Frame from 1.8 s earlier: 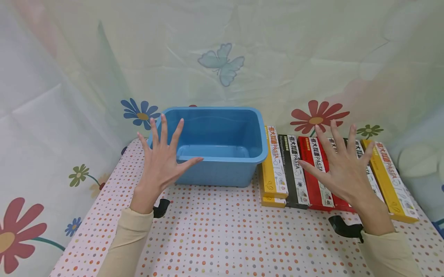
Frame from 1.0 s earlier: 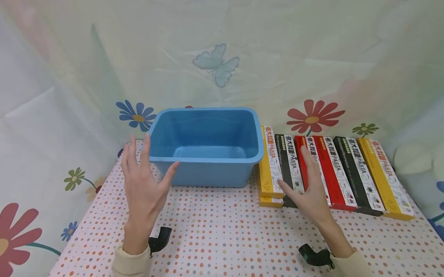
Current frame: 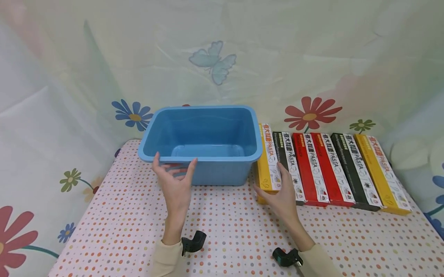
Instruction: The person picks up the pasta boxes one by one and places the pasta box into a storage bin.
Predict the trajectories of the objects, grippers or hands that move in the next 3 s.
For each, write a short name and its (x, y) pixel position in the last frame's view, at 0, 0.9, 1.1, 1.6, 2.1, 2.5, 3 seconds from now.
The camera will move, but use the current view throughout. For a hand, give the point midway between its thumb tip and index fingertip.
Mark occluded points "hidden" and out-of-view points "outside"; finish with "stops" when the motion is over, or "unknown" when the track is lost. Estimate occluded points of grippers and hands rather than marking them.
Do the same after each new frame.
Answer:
yellow pasta box: (268, 158) (268, 158) (267, 158) (273, 156) (291, 138) (254, 116) (217, 130)
right hand: (277, 174) (278, 176) (279, 176) (288, 175) (315, 164) (294, 143) (254, 135)

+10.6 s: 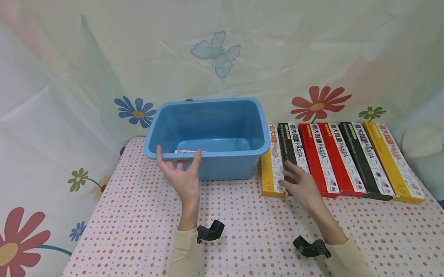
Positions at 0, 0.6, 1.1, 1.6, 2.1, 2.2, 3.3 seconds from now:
yellow pasta box: (272, 162) (271, 160) (271, 158) (271, 159) (273, 160) (274, 160) (251, 114)
right hand: (293, 170) (284, 178) (279, 177) (281, 178) (287, 178) (289, 178) (290, 129)

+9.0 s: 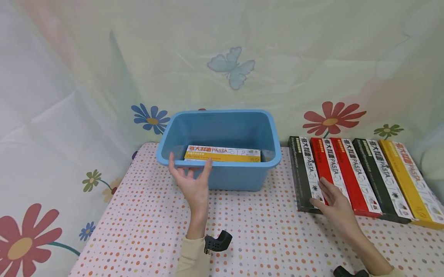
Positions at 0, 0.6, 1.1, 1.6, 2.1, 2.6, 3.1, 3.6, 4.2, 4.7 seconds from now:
black pasta box: (305, 173) (305, 173) (305, 172) (298, 173) (299, 173) (298, 173) (298, 173) (301, 183) (314, 157) (257, 124)
right hand: (326, 186) (327, 188) (317, 189) (315, 194) (316, 195) (313, 195) (315, 195) (321, 205) (342, 186) (298, 145)

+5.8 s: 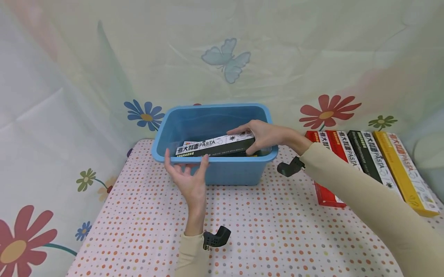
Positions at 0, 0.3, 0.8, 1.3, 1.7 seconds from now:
right hand: (246, 143) (245, 144) (245, 145) (243, 143) (248, 130)

